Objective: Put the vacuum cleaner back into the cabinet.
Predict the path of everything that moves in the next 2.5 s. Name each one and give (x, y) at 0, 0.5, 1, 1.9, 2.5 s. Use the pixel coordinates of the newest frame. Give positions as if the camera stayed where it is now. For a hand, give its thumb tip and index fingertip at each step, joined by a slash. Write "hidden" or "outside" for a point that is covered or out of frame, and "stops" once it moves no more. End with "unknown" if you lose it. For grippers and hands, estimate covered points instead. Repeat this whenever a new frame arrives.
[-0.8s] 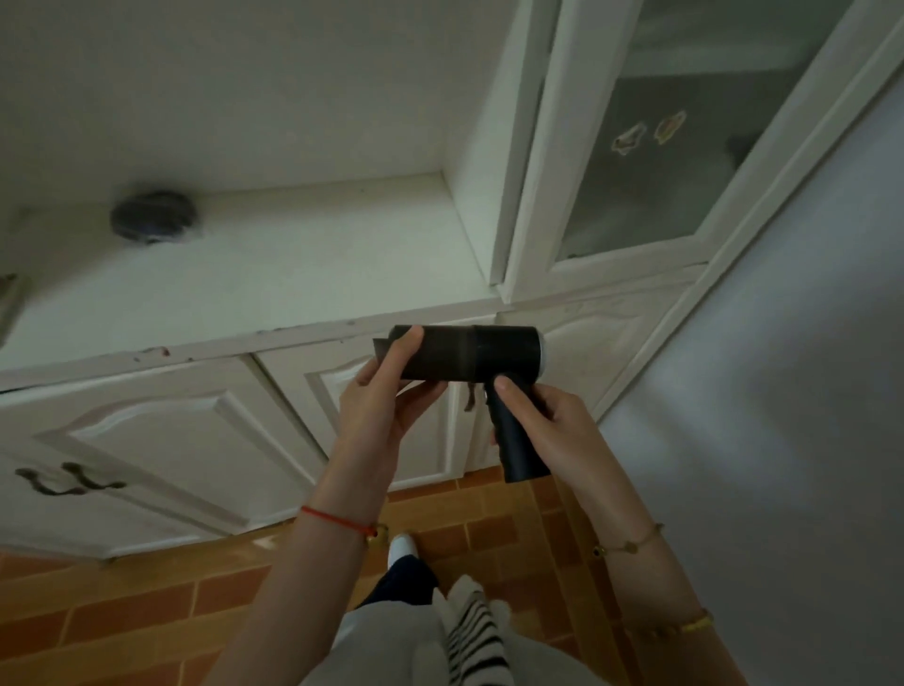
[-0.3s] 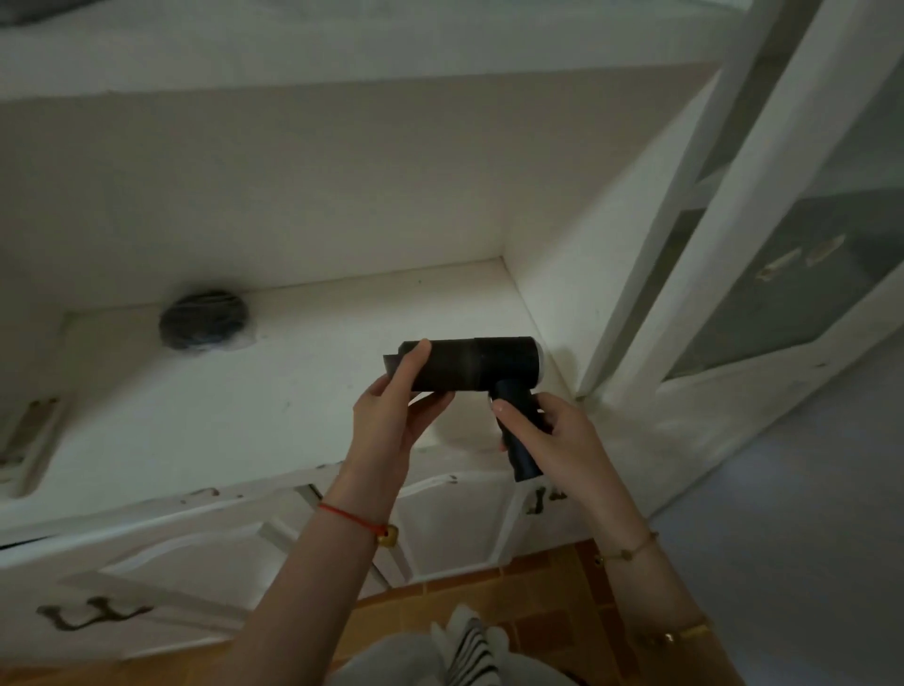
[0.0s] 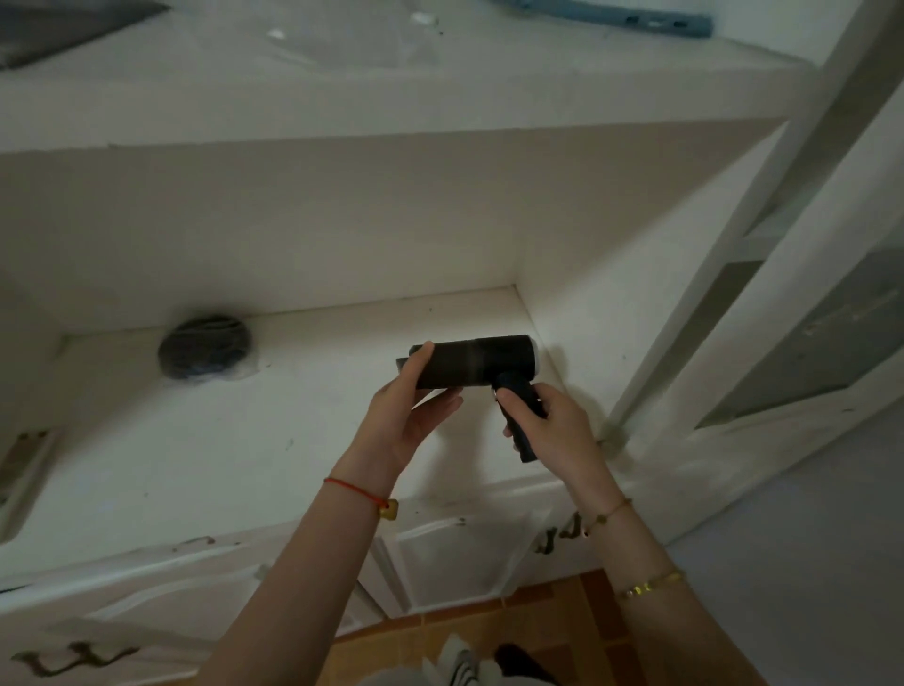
black handheld vacuum cleaner: (489, 365) (487, 303) (495, 282) stops
left hand: (439, 352)/(444, 361) (440, 304)/(436, 315) (453, 279)/(449, 285) (451, 279)/(453, 287) (436, 288)/(436, 291)
right hand: (502, 389)/(508, 405) (510, 320)/(511, 333) (529, 326)/(525, 330) (528, 327)/(523, 321) (539, 315)/(538, 322)

